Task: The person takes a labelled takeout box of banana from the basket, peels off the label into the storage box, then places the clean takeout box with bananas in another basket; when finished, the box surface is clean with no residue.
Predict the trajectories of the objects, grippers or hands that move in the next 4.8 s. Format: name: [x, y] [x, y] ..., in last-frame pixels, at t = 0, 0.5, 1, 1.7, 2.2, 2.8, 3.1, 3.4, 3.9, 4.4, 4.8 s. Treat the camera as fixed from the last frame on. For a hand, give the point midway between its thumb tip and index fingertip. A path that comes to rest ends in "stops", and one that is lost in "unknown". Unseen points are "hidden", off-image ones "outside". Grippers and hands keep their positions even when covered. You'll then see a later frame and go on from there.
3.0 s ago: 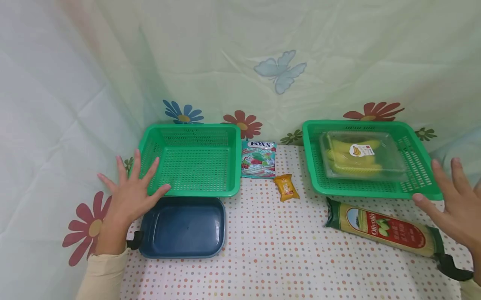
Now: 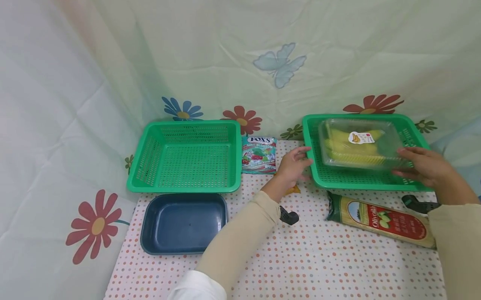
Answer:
clear plastic takeout box of bananas: hidden [370, 145] [370, 171] [344, 229] [315, 234] [297, 229] [292, 227] [292, 227] [291, 227] [289, 224] [288, 224]
white banana label sticker: hidden [371, 137] [367, 164] [341, 222] [310, 230] [292, 226] [288, 225] [287, 224] [287, 223] stops
left hand: [324, 154] [325, 152] [323, 152] [325, 153] [323, 153] [323, 154] [323, 154] [323, 153] [320, 150] [279, 172] [270, 201]

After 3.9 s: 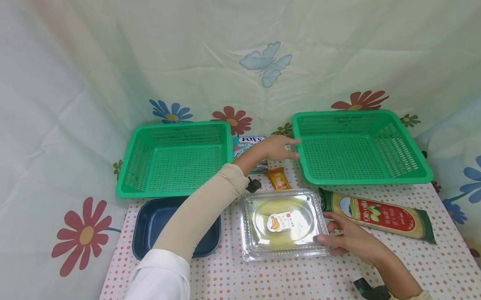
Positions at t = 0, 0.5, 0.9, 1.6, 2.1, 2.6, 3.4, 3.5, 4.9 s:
white banana label sticker: [280, 222] [278, 219] [277, 220] [277, 220] [277, 221] [277, 220] [280, 219] [280, 219] [272, 211]
left hand: [311, 148] [270, 172] [263, 200] [270, 201] stops
right hand: [331, 224] [329, 223] [320, 199] [280, 211] [281, 216] [281, 216] [283, 214] [283, 214] [280, 206]

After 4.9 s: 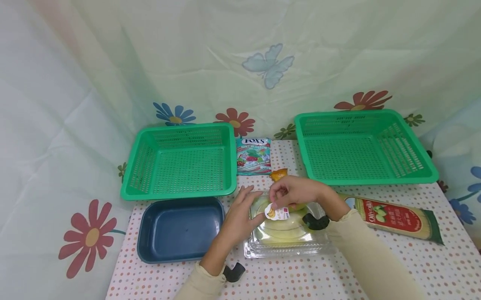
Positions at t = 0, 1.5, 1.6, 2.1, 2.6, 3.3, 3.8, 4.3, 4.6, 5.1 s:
white banana label sticker: [277, 212] [195, 213] [190, 216] [185, 228] [182, 231] stops
left hand: [275, 203] [146, 209] [149, 210] [159, 211] stops
right hand: [284, 207] [205, 210] [201, 213] [193, 224] [195, 230] [196, 231] [198, 232] [201, 229] [200, 229] [204, 235]

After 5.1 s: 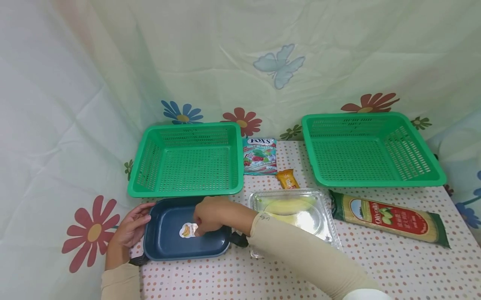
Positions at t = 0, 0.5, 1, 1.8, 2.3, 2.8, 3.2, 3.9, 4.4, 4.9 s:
clear plastic takeout box of bananas: [293, 223] [293, 223] [293, 223] [293, 223] [293, 223] [294, 224] [294, 224] [294, 224] [292, 221] [284, 213]
left hand: [164, 211] [156, 207] [188, 201] [273, 206] [273, 207] [272, 209] [271, 210] [272, 213] [270, 209] [260, 200]
right hand: [211, 233] [262, 216] [326, 200] [338, 213] [336, 213] [336, 212] [335, 212] [336, 212] [337, 211] [334, 201]

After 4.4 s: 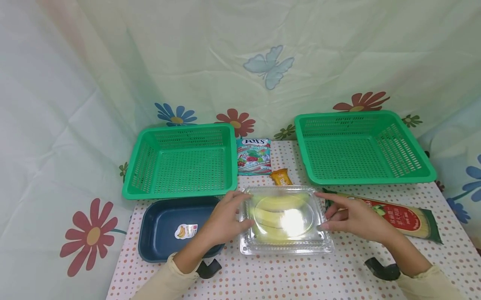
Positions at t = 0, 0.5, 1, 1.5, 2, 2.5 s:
clear plastic takeout box of bananas: [285, 220] [277, 212] [261, 191] [220, 165] [193, 154] [185, 158]
left hand: [263, 208] [252, 200] [230, 185] [190, 160] [169, 151] [165, 155]
right hand: [330, 209] [325, 199] [312, 176] [273, 153] [238, 148] [223, 152]

